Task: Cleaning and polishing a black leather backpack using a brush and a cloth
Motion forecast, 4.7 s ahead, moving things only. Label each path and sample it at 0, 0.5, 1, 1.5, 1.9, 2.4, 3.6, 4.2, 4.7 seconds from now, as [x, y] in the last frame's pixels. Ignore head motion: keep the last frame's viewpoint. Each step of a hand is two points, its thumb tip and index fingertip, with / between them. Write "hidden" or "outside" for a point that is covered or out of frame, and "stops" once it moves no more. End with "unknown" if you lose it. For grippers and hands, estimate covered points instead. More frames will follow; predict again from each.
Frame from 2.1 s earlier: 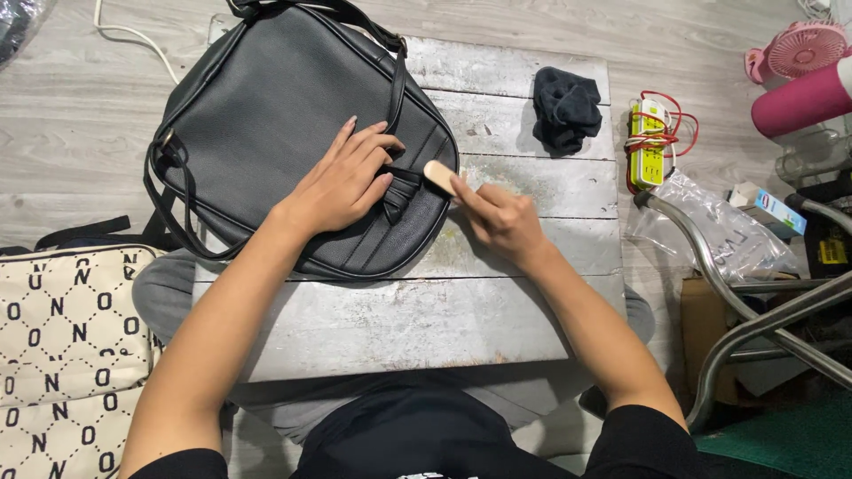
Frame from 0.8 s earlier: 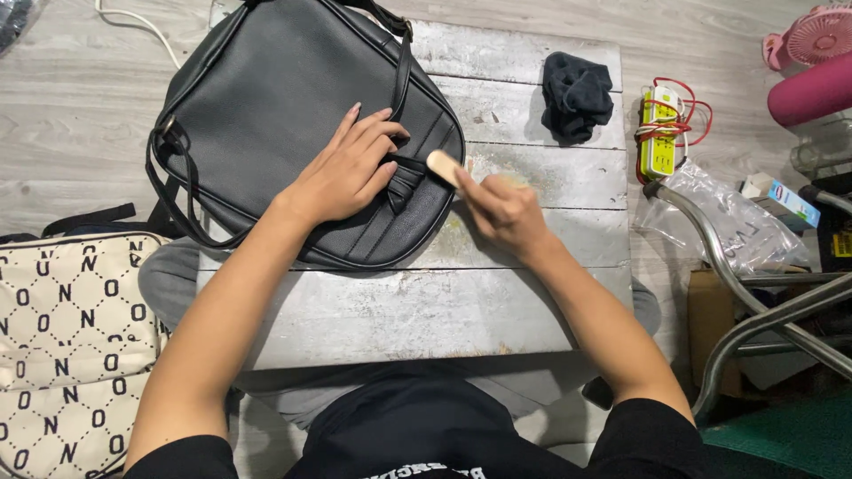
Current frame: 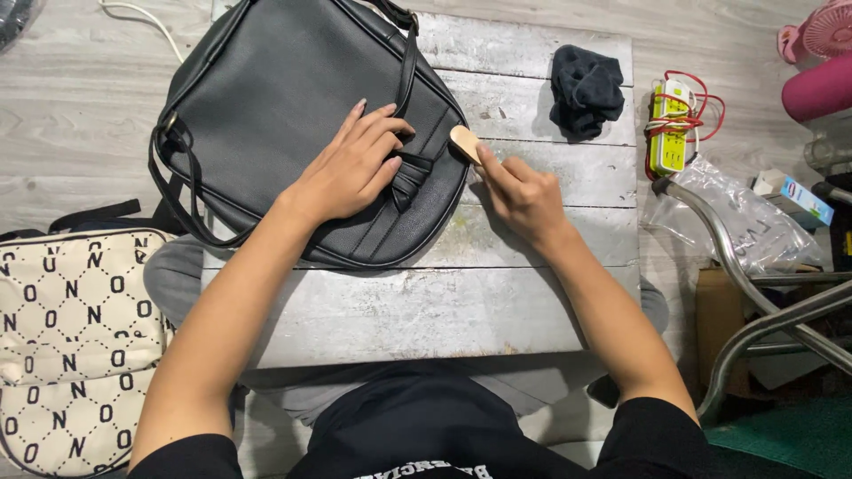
wooden brush: [477, 154] [453, 199] [465, 184] [430, 236] [434, 223] [468, 177] [384, 256] [531, 130] [507, 144]
left hand: [400, 162]/[396, 153] [398, 160]/[404, 144] [400, 160]/[409, 156] [397, 159]/[415, 149] [400, 160]/[416, 150] [401, 162]/[413, 148] [401, 157]/[411, 145] [401, 157]/[411, 147] [394, 158]/[405, 148]
right hand: [484, 167]/[475, 149] [465, 208]/[451, 195] [474, 196]/[460, 180] [446, 243]/[427, 229] [449, 232]/[432, 220] [478, 184]/[468, 168] [399, 271]/[385, 247] [536, 141]/[553, 111] [527, 141]/[540, 106]

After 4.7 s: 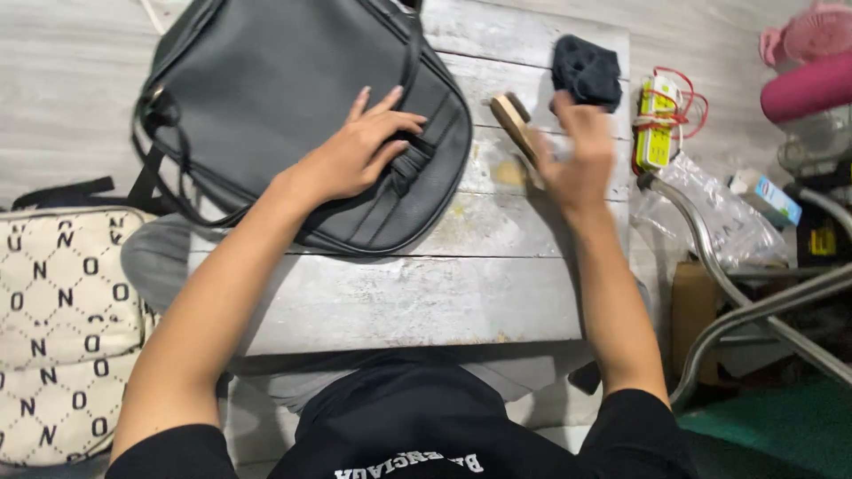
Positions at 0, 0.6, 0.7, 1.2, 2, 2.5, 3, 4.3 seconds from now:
black leather backpack: [301, 106] [314, 119] [315, 117] [316, 121] [316, 112] [317, 112] [317, 116] [317, 119]
wooden brush: [519, 134] [523, 135] [523, 135] [523, 135] [523, 135] [523, 135] [499, 136] [394, 247]
dark cloth: [586, 72] [489, 155] [396, 214] [377, 229] [531, 170] [584, 96] [595, 97] [595, 97]
left hand: [402, 143]/[414, 133] [420, 146]/[424, 131] stops
right hand: [538, 132]/[554, 97] [482, 155]/[492, 130] [410, 241]/[408, 194] [400, 232]/[379, 206] [539, 165]/[536, 140] [565, 130]/[605, 72] [519, 165]/[519, 143] [413, 259]/[399, 229]

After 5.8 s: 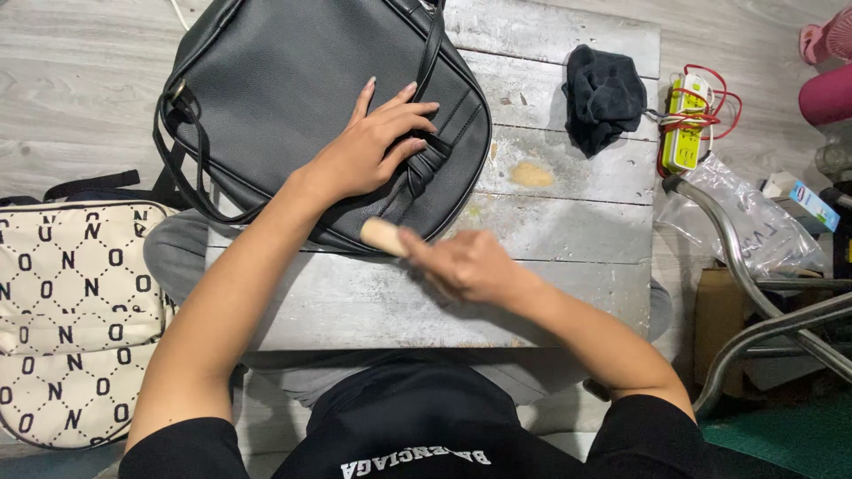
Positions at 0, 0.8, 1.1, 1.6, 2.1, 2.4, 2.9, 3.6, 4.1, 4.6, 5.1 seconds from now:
wooden brush: [399, 246] [592, 103] [524, 123] [521, 135] stops
dark cloth: [603, 98] [603, 98] [603, 98] [595, 91] [595, 90] [595, 88] [595, 88] [596, 89] [596, 90] [595, 86] [584, 88]
left hand: [418, 144]/[427, 135] [418, 147]/[427, 140] [420, 148]/[428, 136] [438, 170]/[422, 138] [463, 239]/[462, 219] [453, 213]/[444, 166] [451, 220]/[458, 177] [491, 185]/[490, 153] [491, 165]/[494, 144] [488, 165]/[504, 155] [509, 228]/[492, 169]
right hand: [413, 261]/[406, 227] [599, 115]/[601, 96] [531, 131]/[541, 118] [558, 112]/[606, 72] [566, 110]/[586, 83] [566, 110]/[586, 82] [566, 111]/[589, 84] [564, 112]/[587, 85] [564, 114]/[587, 87] [565, 111]/[587, 83] [577, 105]/[592, 77]

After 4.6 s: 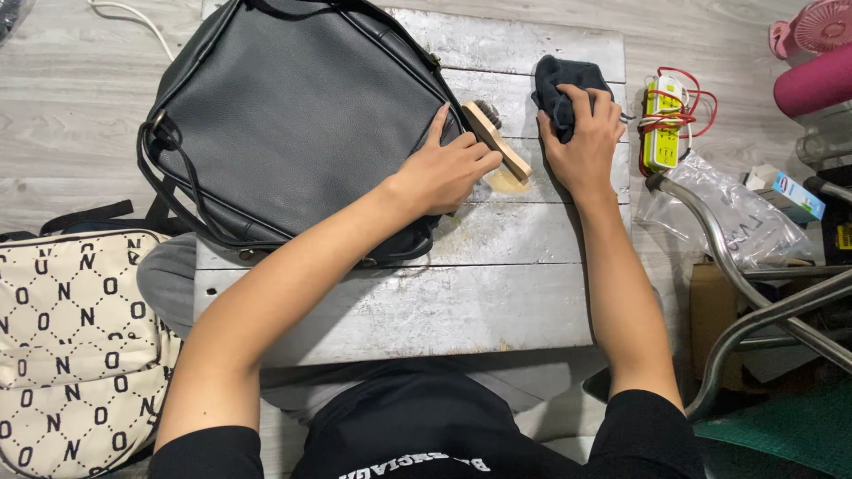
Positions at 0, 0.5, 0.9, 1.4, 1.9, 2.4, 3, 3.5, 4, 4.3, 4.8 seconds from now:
wooden brush: [497, 140] [497, 140] [497, 140] [497, 140] [497, 140] [510, 121] [460, 129] [450, 141] [451, 147] [452, 142] [449, 150]
dark cloth: [567, 90] [555, 93] [546, 106] [539, 103] [551, 98] [555, 104] stops
left hand: [470, 173]/[485, 162] [495, 234]/[473, 177] [491, 235]/[481, 186] [489, 234]/[471, 188] [491, 232]/[476, 186] [490, 232]/[476, 189] [487, 233]/[471, 198] [486, 233]/[470, 197] [488, 233]/[470, 199] stops
right hand: [542, 116]/[560, 88] [552, 110]/[563, 82] [549, 118]/[564, 91] [522, 129]/[542, 99] [540, 122]/[558, 76] [521, 150]/[516, 126] [469, 140]/[464, 115] [464, 154]/[453, 137] stops

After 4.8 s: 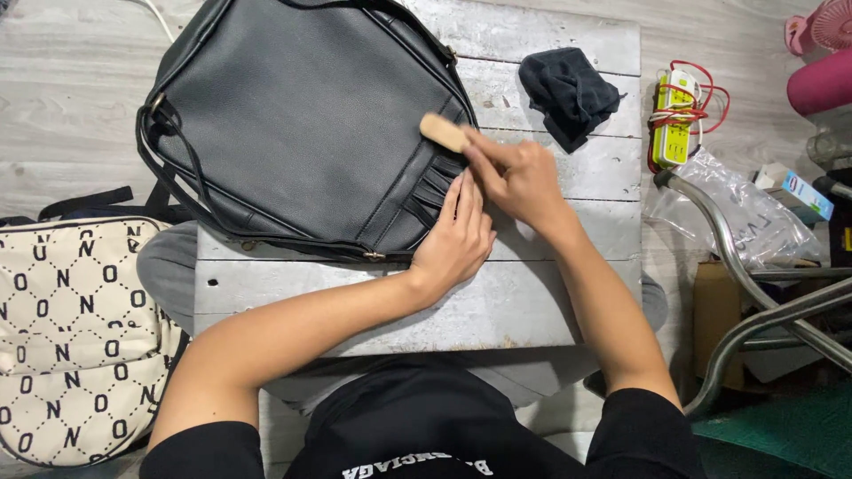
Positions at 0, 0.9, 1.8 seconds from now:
wooden brush: [457, 141] [464, 132] [511, 111]
right hand: [471, 151]/[459, 128] [475, 146]/[472, 125] [514, 122]/[521, 96]

